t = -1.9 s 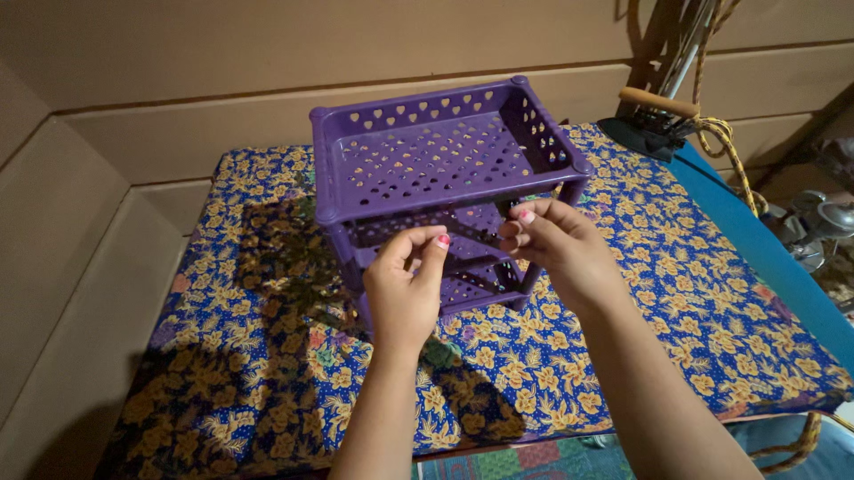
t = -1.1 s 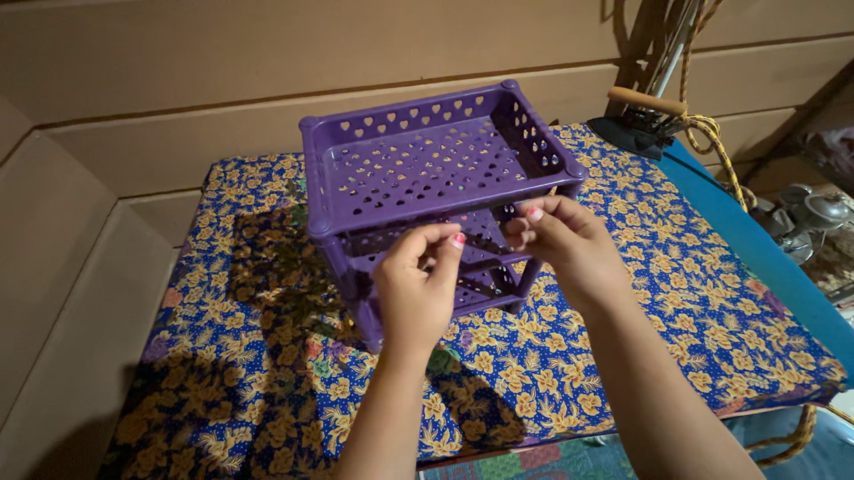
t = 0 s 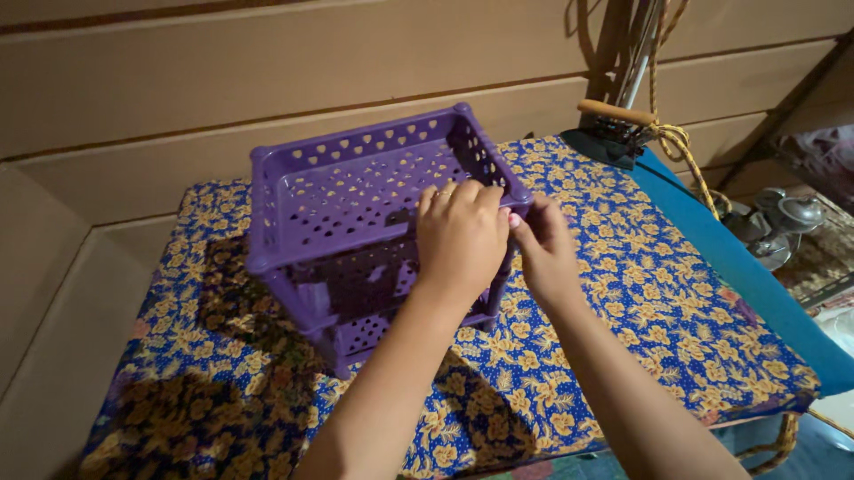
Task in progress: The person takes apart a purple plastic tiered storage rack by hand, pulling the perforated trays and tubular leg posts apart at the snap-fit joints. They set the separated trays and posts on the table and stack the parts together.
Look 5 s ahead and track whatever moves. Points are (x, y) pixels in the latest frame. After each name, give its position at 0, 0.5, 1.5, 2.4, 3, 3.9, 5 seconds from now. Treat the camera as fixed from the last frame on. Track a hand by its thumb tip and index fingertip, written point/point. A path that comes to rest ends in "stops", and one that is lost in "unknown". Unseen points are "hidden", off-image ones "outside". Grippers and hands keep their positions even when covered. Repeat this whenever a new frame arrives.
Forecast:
purple perforated tray: (378, 191) (378, 192) (397, 169) (387, 190) (409, 159) (393, 175) (400, 196)
purple plastic tiered rack: (387, 293) (386, 292) (352, 267) (368, 275) (443, 269) (422, 269) (451, 285)
purple tubular post: (286, 299) (286, 302) (278, 228) hidden hidden hidden hidden
small purple corner cap: (462, 108) (460, 110) (518, 128) (529, 178) (521, 194) (359, 261) (279, 283)
small purple corner cap: (259, 155) (258, 156) (326, 106) (362, 101) (432, 86) (515, 134) (540, 180)
small purple corner cap: (256, 265) (256, 269) (256, 186) (257, 159) (321, 103) (416, 92) (479, 110)
small purple corner cap: (523, 199) (519, 201) (495, 235) (411, 286) (358, 244) (260, 185) (277, 170)
left hand: (507, 209)/(497, 194) (493, 210)/(488, 210) (486, 237)/(465, 232) (493, 201)/(484, 190) (471, 207)/(469, 216) (333, 198)/(345, 219) (515, 192)/(504, 195)
right hand: (511, 218)/(515, 203) (514, 212)/(508, 206) (534, 224)/(531, 212) (518, 197)/(508, 183) (505, 210)/(503, 208) (514, 181)/(541, 153) (530, 191)/(525, 181)

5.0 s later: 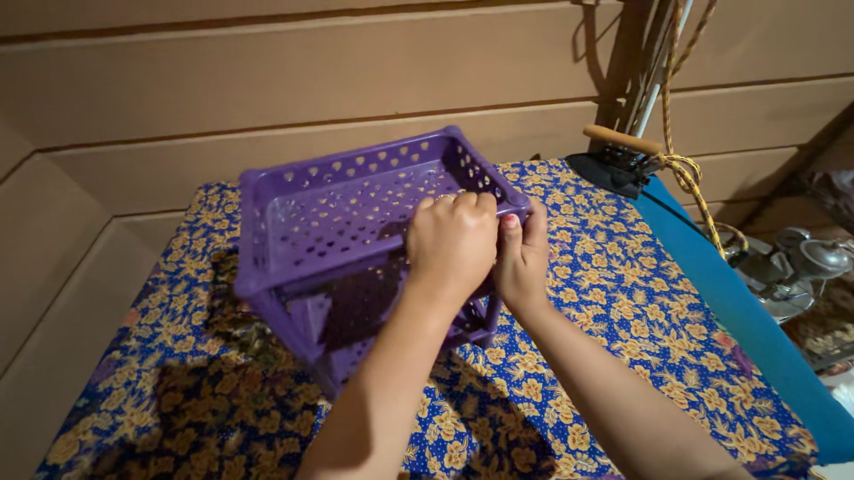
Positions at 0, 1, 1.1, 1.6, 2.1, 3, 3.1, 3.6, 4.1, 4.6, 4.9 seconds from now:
purple perforated tray: (371, 211) (378, 197) (376, 198) (401, 213) (410, 216) (426, 207) (428, 207) (440, 204) (418, 193) (409, 188) (427, 145)
purple plastic tiered rack: (380, 307) (405, 299) (405, 298) (402, 311) (403, 316) (420, 309) (421, 310) (430, 312) (413, 299) (410, 295) (397, 273)
purple tubular post: hidden (487, 293) (488, 293) (505, 308) (512, 308) (536, 295) (539, 294) (548, 295) (526, 286) (520, 283) (505, 272)
small purple corner cap: (246, 287) (237, 221) (239, 224) (235, 255) (255, 254) (288, 253) (291, 253) (305, 259) (279, 248) (270, 241) (277, 207)
small purple corner cap: (520, 204) (497, 255) (498, 259) (520, 267) (531, 272) (568, 254) (574, 251) (587, 253) (560, 237) (558, 220) (598, 193)
small purple corner cap: (452, 131) (500, 151) (503, 152) (506, 148) (511, 154) (524, 141) (526, 139) (533, 134) (511, 124) (498, 117) (522, 67)
small purple corner cap: (250, 177) (307, 134) (307, 136) (301, 147) (308, 147) (319, 147) (320, 148) (324, 143) (307, 133) (296, 133) (289, 66)
left hand: (490, 214)/(480, 217) (483, 150)/(486, 142) (487, 163)/(488, 154) (486, 163)/(491, 151) (348, 133)/(327, 128) (323, 154)/(333, 143) (322, 158)/(335, 146) (311, 155)/(328, 155) (290, 262)/(295, 245) (284, 247)/(290, 244) (296, 217)/(280, 195)
right hand: (510, 214)/(507, 203) (500, 165)/(489, 154) (502, 165)/(489, 154) (502, 167)/(496, 152) (514, 168)/(513, 156) (529, 164)/(518, 152) (528, 170)/(517, 159) (536, 172)/(527, 163) (584, 251)/(559, 224) (565, 240)/(549, 224) (613, 222)/(608, 192)

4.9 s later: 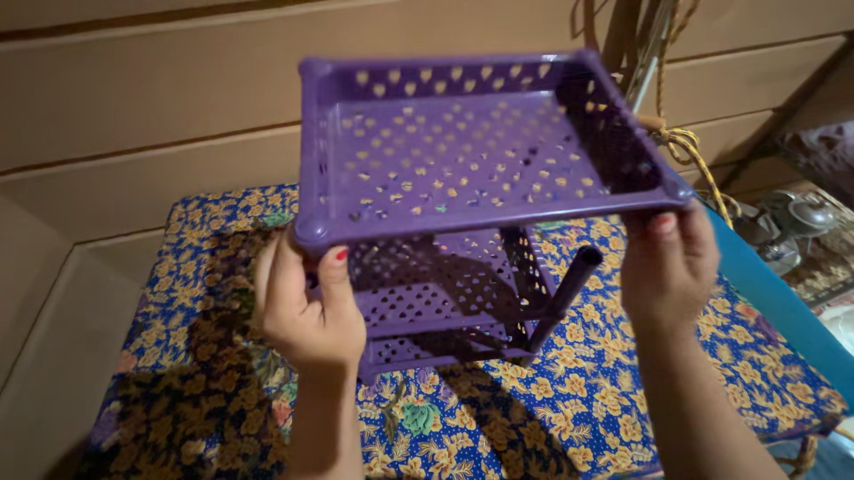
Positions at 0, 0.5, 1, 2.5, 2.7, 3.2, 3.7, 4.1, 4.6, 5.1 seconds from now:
purple perforated tray: (474, 149) (660, 184) (703, 242) (622, 258) (617, 271) (616, 275) (611, 274) (611, 275) (603, 285) (624, 276)
small purple corner cap: (311, 233) (535, 233) (592, 283) hidden hidden hidden (637, 339) (643, 339) (669, 306) hidden
small purple corner cap: (681, 193) outside outside (722, 288) (717, 285) (718, 289) (713, 291) (715, 289) hidden hidden
small purple corner cap: (587, 57) (794, 123) (832, 188) (615, 183) (596, 205) (598, 207) (591, 205) (592, 208) (615, 211) (648, 212)
small purple corner cap: (312, 69) (536, 66) (606, 163) (542, 227) (532, 246) (532, 254) (524, 255) (526, 258) (530, 237) (562, 221)
left hand: (336, 244)/(314, 220) (559, 260)/(531, 221) (614, 280)/(598, 274) (639, 343)/(644, 339) (633, 343)/(636, 337) (627, 346)/(633, 346) (632, 354)/(635, 348) (628, 351)/(632, 346) (601, 344)/(599, 351) (654, 352)/(645, 343)
right hand: (675, 217)/(660, 183) outside outside/(843, 309) (659, 367)/(661, 343) (657, 366)/(656, 344) (664, 373)/(655, 349) (658, 381)/(659, 361) (661, 373)/(659, 355) (668, 310)/(665, 306) (707, 341)/(693, 326)

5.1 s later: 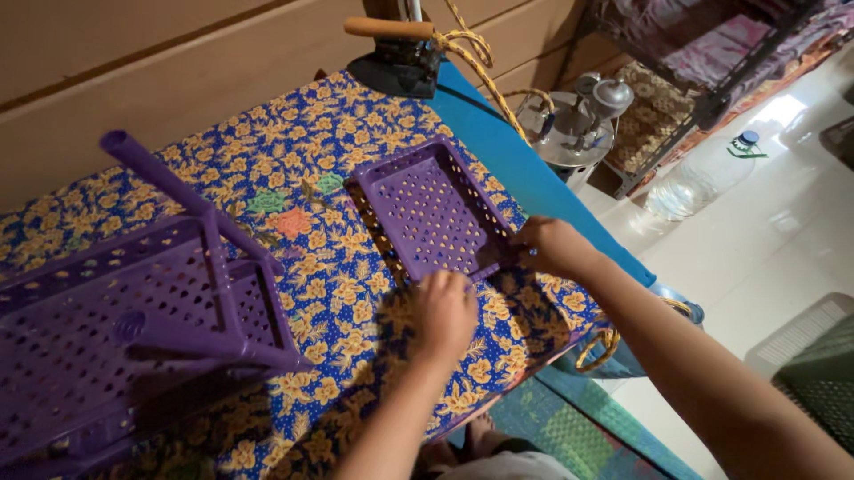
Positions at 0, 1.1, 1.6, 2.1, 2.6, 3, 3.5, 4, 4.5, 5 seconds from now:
purple perforated tray: (436, 216) (431, 220) (430, 221) (433, 221) (443, 231) (439, 249) stops
small purple corner cap: hidden hidden (488, 276) (487, 241) hidden hidden hidden hidden hidden hidden
small purple corner cap: (442, 140) (464, 141) (463, 142) (465, 141) (520, 177) hidden hidden hidden (521, 260) (528, 247)
small purple corner cap: (356, 175) (372, 160) (372, 158) (375, 159) (439, 147) (492, 175) (487, 175) (497, 177) stops
left hand: (471, 289)/(462, 282) (490, 288)/(479, 285) (485, 289)/(474, 285) (509, 291)/(488, 272) (445, 274)/(440, 283) (492, 277)/(487, 261) (522, 271)/(509, 270) (514, 282)/(504, 279) (521, 281)/(509, 277) (527, 280)/(513, 274)
right hand: (524, 258)/(512, 246) (506, 284)/(494, 271) (496, 289)/(492, 275) (492, 258)/(486, 241) (503, 240)/(484, 230) (510, 249)/(508, 245) (537, 269)/(527, 255) (528, 284)/(522, 264) (536, 286)/(525, 266) (537, 275)/(534, 252)

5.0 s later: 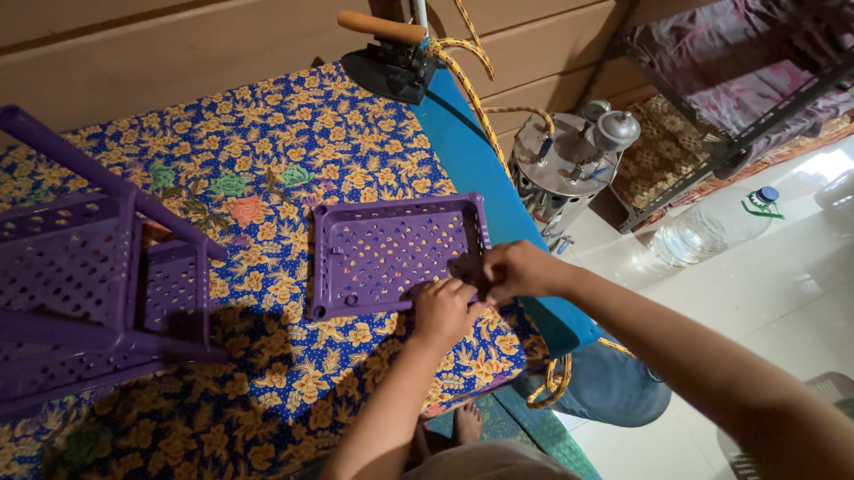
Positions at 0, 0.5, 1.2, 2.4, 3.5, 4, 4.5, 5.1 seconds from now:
purple perforated tray: (400, 256) (398, 248) (391, 239) (405, 239) (408, 245) (423, 236) stops
small purple corner cap: (476, 197) (494, 227) (487, 231) (498, 240) hidden hidden hidden hidden
left hand: (484, 306)/(472, 297) (452, 292)/(430, 301) (479, 282)/(472, 271) (478, 288)/(476, 271) (412, 283)/(390, 274) (386, 266)/(371, 248) (316, 292)/(314, 287) (178, 314)/(147, 298)
right hand: (492, 303)/(494, 280) (512, 225)/(509, 226) (496, 247)/(489, 232) (510, 266)/(508, 248) (484, 239)/(487, 229) (493, 260)/(499, 243) (412, 256)/(417, 242) (228, 275)/(218, 236)

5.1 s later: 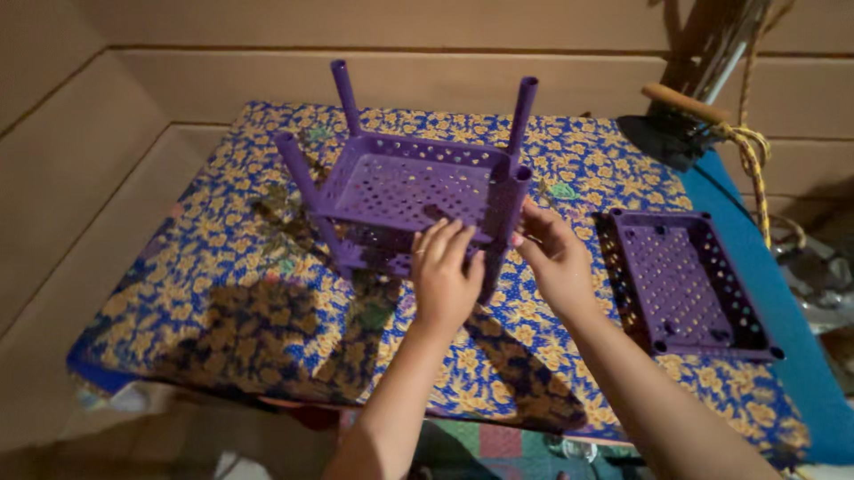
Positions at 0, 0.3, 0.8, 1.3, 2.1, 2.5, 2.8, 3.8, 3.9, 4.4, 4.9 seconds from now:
purple plastic tiered rack: (416, 200) (416, 200) (416, 200) (416, 200) (416, 200) (416, 200) (416, 200) (416, 200) (416, 200) (424, 220) (427, 218)
purple tubular post: (514, 207) (512, 206) (510, 213) (519, 220) (589, 220) (680, 298) (674, 299) (683, 301) stops
left hand: (478, 252)/(468, 231) (512, 255)/(494, 246) (509, 260)/(497, 256) (517, 264)/(501, 255) (565, 272)/(563, 255) (651, 340)/(656, 317) (658, 347)/(660, 330) (559, 256)/(555, 253) (521, 215)/(519, 212) (530, 212)/(507, 164) (536, 224)/(510, 166)
right hand: (515, 241)/(520, 209) (513, 223)/(519, 203) (515, 227)/(512, 225) (506, 225)/(511, 241) (579, 254)/(586, 221) (674, 330)/(701, 325) (671, 329)/(690, 323) (557, 218)/(562, 209) (542, 202)/(549, 193) (523, 157)/(534, 140) (525, 137)/(526, 155)

